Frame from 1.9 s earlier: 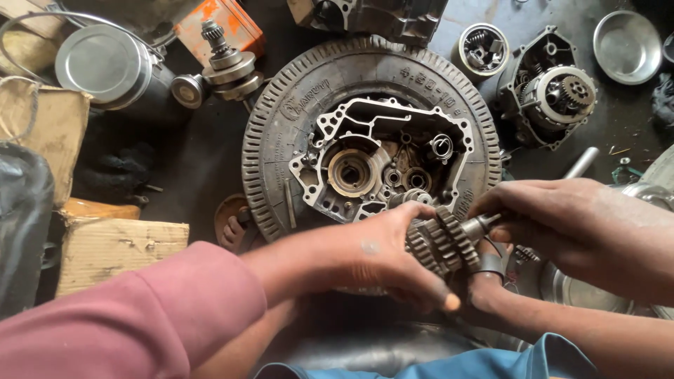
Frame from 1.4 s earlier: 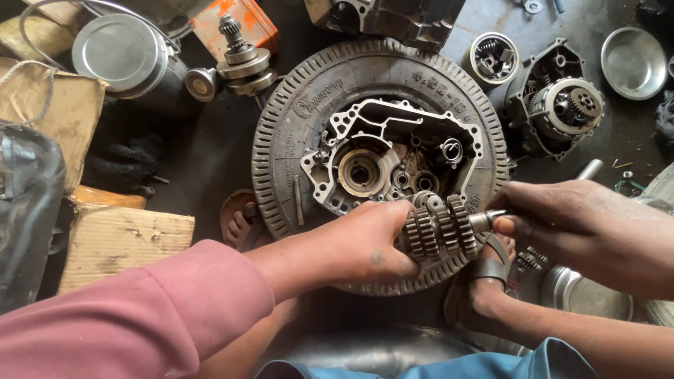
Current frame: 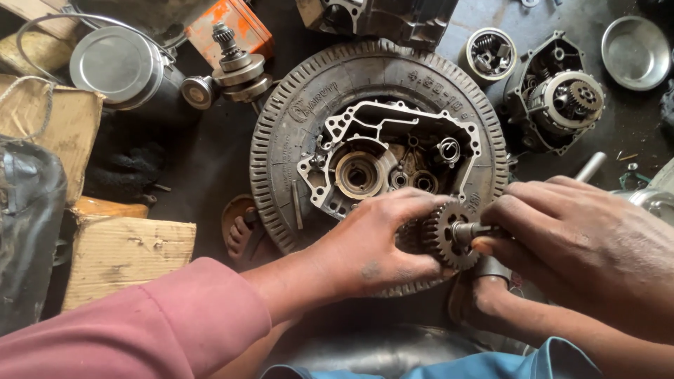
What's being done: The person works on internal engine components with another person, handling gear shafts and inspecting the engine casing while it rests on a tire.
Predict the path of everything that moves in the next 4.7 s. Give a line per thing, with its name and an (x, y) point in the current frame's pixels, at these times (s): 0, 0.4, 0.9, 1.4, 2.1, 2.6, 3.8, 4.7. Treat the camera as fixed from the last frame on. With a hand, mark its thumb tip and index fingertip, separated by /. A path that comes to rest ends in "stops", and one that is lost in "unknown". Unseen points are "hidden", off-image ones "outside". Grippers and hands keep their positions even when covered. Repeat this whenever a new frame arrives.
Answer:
steel transmission gear shaft: (447, 235) (452, 233) (463, 227) (460, 251) (438, 247) (455, 214) (480, 266) (463, 275)
left hand: (437, 270)/(446, 202) (442, 265)/(451, 197) (454, 267)/(460, 186) (450, 297)/(479, 211) (447, 295)/(438, 213) (474, 268)/(457, 188) (471, 324)/(467, 224) (459, 331)/(455, 237)
right hand: (482, 270)/(495, 239) (482, 285)/(501, 241) (493, 256)/(518, 254) (491, 287)/(493, 251) (492, 297)/(467, 197) (480, 264)/(459, 207) (509, 303)/(480, 227) (509, 316)/(462, 240)

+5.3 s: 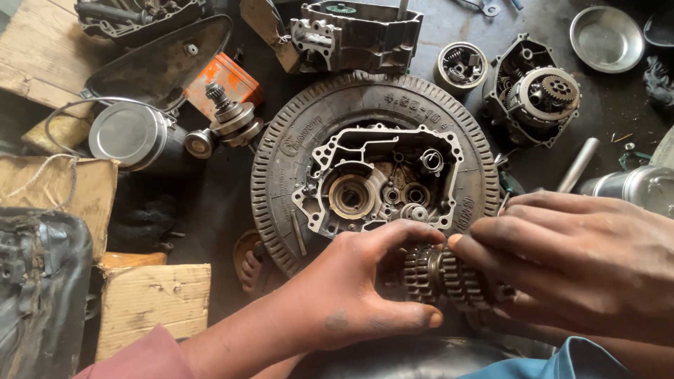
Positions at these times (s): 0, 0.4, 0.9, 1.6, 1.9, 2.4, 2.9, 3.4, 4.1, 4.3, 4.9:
steel transmission gear shaft: (444, 276) (443, 298) (456, 276) (447, 262) (436, 276) (427, 263) (471, 243) (479, 262) (484, 269) (490, 262) (501, 213)
left hand: (433, 323)/(440, 243) (430, 340)/(441, 254) (471, 324)/(440, 229) (438, 302)/(431, 217) (434, 270)/(429, 235) (436, 305)/(440, 230) (471, 334)/(460, 236) (458, 317)/(462, 225) (450, 309)/(464, 228) (443, 274)/(476, 216) (514, 286)/(495, 165)
right hand: (496, 313)/(461, 239) (492, 326)/(463, 282) (495, 326)/(447, 238) (472, 302)/(428, 209) (490, 278)/(435, 219) (482, 285)/(455, 247) (503, 266)/(467, 211) (501, 286)/(464, 242) (490, 283)/(453, 240) (506, 260)/(466, 216) (559, 214)/(531, 159)

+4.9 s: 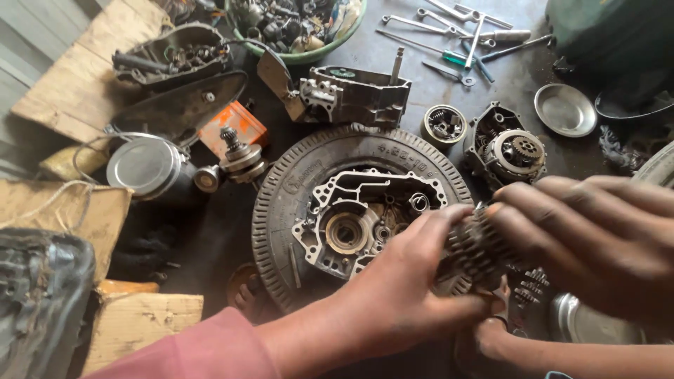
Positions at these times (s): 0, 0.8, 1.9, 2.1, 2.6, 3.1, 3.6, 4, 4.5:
steel transmission gear shaft: (478, 246) (447, 251) (459, 297) (464, 301) (452, 288) (456, 279) (450, 277) (446, 279) (434, 280)
left hand: (490, 308)/(471, 204) (445, 298)/(437, 239) (457, 333)/(443, 276) (449, 337)/(440, 277) (442, 324)/(441, 266) (440, 313)/(442, 247) (433, 309)/(424, 246) (439, 319)/(408, 264) (434, 320)/(404, 276)
right hand: (529, 251)/(501, 202) (512, 271)/(484, 227) (480, 341)/(468, 290) (484, 341)/(461, 302) (474, 328)/(448, 281) (472, 323)/(454, 276) (478, 313)/(457, 263) (463, 315)/(431, 247) (465, 314)/(424, 239)

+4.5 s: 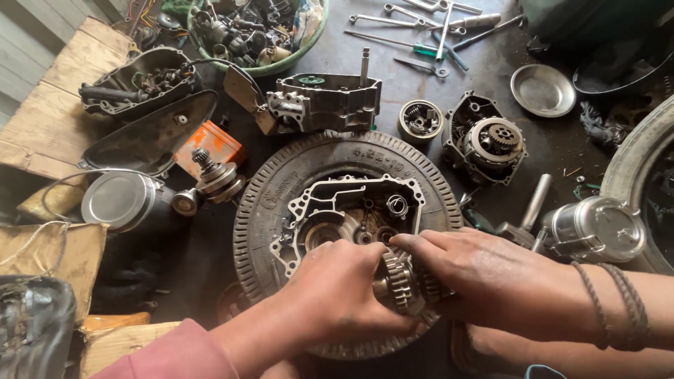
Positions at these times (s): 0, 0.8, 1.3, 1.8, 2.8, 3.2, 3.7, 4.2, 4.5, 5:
steel transmission gear shaft: (411, 281) (391, 294) (390, 298) (410, 288) (408, 301) (417, 289) (422, 308) (420, 306) (363, 325) (309, 345)
left hand: (412, 323)/(383, 279) (396, 342)/(400, 291) (384, 315)/(380, 288) (380, 304)/(382, 284) (425, 363)/(445, 321) (427, 342)/(426, 311) (415, 357)/(403, 324) (399, 349)/(393, 312) (345, 354)/(350, 315) outside/(291, 347)
right hand: (445, 312)/(397, 241) (425, 301)/(389, 270) (438, 335)/(384, 277) (439, 325)/(402, 267) (442, 315)/(413, 300) (438, 311)/(409, 272) (447, 326)/(423, 289) (448, 332)/(424, 280) (444, 319)/(419, 277) (447, 288)/(455, 266)

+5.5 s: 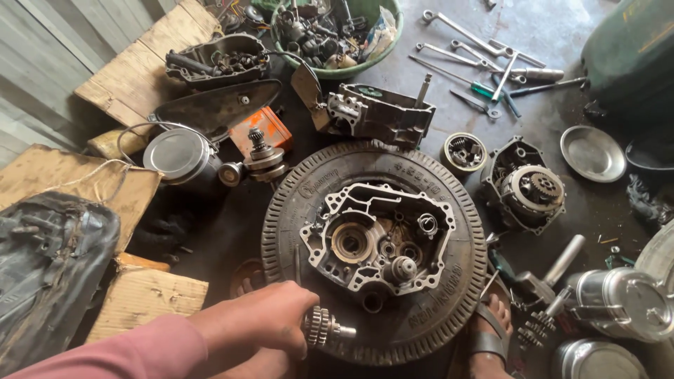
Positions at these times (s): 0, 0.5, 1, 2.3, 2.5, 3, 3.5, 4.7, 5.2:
steel transmission gear shaft: (319, 327) (320, 325) (324, 331) (459, 307) (452, 305) (446, 279) (423, 292) (459, 279) (461, 262)
left hand: (301, 352)/(301, 326) (300, 352)/(299, 323) (303, 352)/(306, 324) (431, 324)/(428, 289) (440, 323)/(433, 284) (436, 304)/(434, 255) (410, 288)/(421, 247) (441, 285)/(448, 264) (453, 263)/(476, 232)
right hand: (469, 309)/(490, 292) (463, 310)/(489, 292) (466, 316)/(489, 295) (474, 342)/(437, 272) (462, 331)/(443, 273) (460, 303)/(447, 259) (446, 315)/(433, 282) (460, 314)/(431, 273) (449, 303)/(421, 262)

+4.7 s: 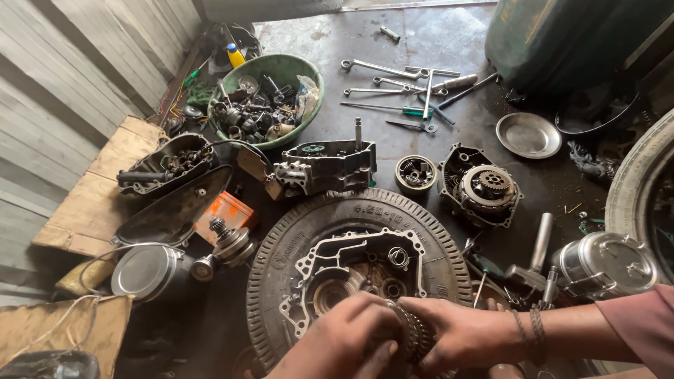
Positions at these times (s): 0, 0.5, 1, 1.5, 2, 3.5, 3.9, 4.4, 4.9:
steel transmission gear shaft: (411, 335) (401, 323) (389, 320) (396, 323) (396, 315) (426, 360) outside (434, 378) (437, 352)
left hand: (393, 350)/(393, 325) (384, 337)/(397, 296) (372, 334)/(381, 280) (380, 296)/(374, 269) (369, 310)/(366, 274) outside/(399, 335) outside/(404, 357) outside/(404, 344) outside/(396, 349)
right hand: (421, 373)/(389, 331) (406, 367)/(375, 325) (395, 363)/(369, 313) (406, 363)/(382, 315) (414, 352)/(390, 306) outside/(387, 341) outside/(388, 353) outside/(401, 341) outside/(426, 356)

